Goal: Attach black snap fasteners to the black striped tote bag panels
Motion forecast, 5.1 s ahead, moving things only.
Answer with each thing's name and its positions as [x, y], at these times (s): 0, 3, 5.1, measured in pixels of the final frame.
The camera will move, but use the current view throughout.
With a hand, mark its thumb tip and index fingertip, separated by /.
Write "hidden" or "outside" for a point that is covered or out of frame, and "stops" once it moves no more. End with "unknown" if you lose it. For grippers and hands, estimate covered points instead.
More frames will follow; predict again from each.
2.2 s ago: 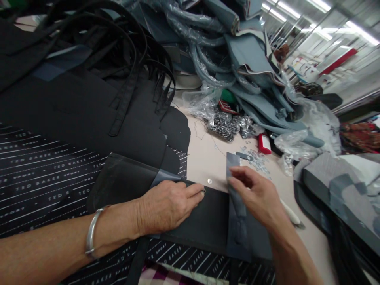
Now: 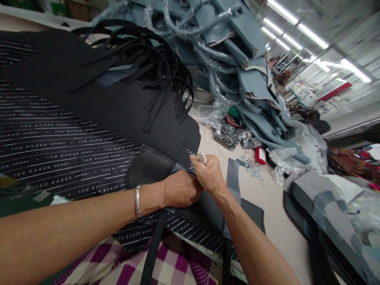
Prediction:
white-handled hand tool: [202, 160] [265, 172] [265, 172]
black striped tote bag panel: [196, 207] outside outside
black striped tote bag panel: [113, 115] [113, 115] [126, 128]
black snap fastener: hidden [185, 219] [237, 206]
left hand: [196, 193]/[197, 193] [182, 226]/[193, 189] [126, 112]/[122, 103]
right hand: [192, 156]/[203, 169] [258, 256]/[255, 237] [243, 213]/[239, 207]

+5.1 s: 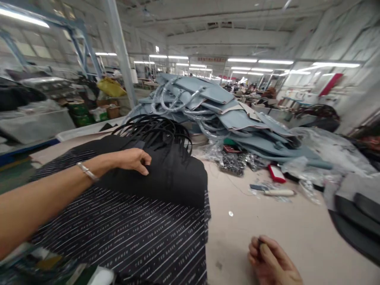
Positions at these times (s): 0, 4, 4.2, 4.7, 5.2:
black striped tote bag panel: [148, 184] [221, 257] [203, 231] [190, 226] [190, 226]
black snap fastener: [261, 241] hidden hidden [204, 207] [203, 208]
left hand: [148, 173]/[145, 168] [206, 219]/[215, 221] [214, 265]/[221, 259] outside [174, 250]/[190, 241]
right hand: [268, 248]/[265, 242] [288, 199]/[287, 203] [277, 216]/[272, 215] [208, 206]/[203, 206] [206, 205]/[200, 207]

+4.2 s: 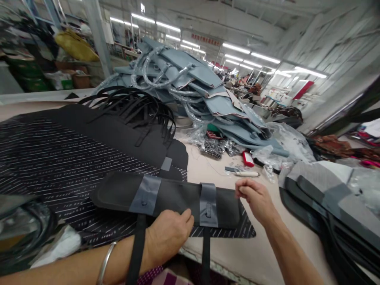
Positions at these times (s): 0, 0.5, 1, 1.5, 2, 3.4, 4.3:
white-handled hand tool: [248, 173] [248, 173] [248, 173] [248, 173] [244, 177] [235, 198] [203, 193]
black striped tote bag panel: [175, 202] [170, 203] [172, 204] [176, 206] [177, 206] [191, 219] [187, 219]
black snap fastener: hidden [180, 185] [179, 185] [179, 183] [180, 186] hidden [195, 195]
left hand: [184, 230]/[190, 225] [158, 278]/[173, 265] [147, 220]/[163, 212] [173, 199]/[180, 190] [173, 199]/[181, 191] [189, 212]/[197, 202] [188, 210]/[195, 202]
right hand: [240, 189]/[237, 189] [184, 184]/[179, 183] [182, 183]/[176, 185] [181, 183]/[174, 182] [240, 177]/[239, 172] [227, 199]/[227, 201] [198, 196]/[201, 201]

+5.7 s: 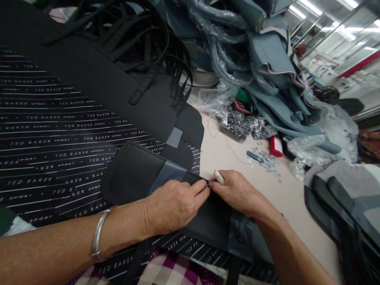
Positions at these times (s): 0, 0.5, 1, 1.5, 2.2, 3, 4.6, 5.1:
white-handled hand tool: [218, 177] [253, 189] [235, 188] [240, 192] [205, 155] [206, 155] outside outside
black striped tote bag panel: [196, 215] [198, 213] [196, 214] [197, 213] [199, 205] [201, 208] outside [353, 215]
left hand: [198, 205]/[208, 194] [198, 204]/[210, 193] [198, 203]/[208, 195] [198, 203]/[207, 194] [196, 201]/[198, 199] [197, 202]/[199, 199] unknown
right hand: [214, 183]/[213, 190] [276, 167]/[267, 171] [274, 169]/[261, 178] [241, 181]/[227, 193] [182, 153]/[184, 173] [179, 150]/[184, 167] unknown

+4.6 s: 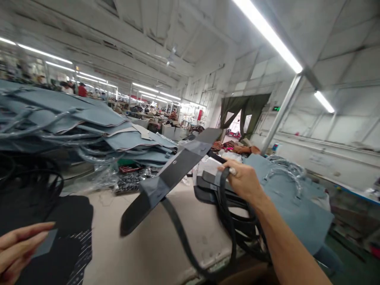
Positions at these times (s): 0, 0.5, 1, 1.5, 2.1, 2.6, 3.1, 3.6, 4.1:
white-handled hand tool: [232, 170] [201, 209] [154, 268] outside hidden hidden [180, 210] stops
black striped tote bag panel: [173, 173] [221, 181] stops
black striped tote bag panel: [24, 218] [24, 218] [24, 218] [24, 218] outside outside outside outside outside
black snap fastener: hidden outside outside outside hidden hidden [130, 248] hidden hidden

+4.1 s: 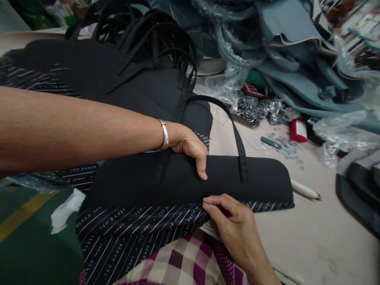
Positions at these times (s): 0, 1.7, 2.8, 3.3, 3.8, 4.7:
black striped tote bag panel: [190, 186] [201, 207] [199, 182] [194, 190] [194, 199] [193, 199]
left hand: [205, 182]/[203, 186] [179, 236]/[184, 230] [199, 184]/[210, 188] [200, 192]/[217, 179] [200, 191]/[216, 179] [201, 193]/[210, 186]
right hand: [206, 203]/[202, 206] [274, 254]/[243, 210] [239, 130]/[232, 127] [246, 124]/[247, 127] [258, 145]/[261, 140] [220, 170]/[220, 170]

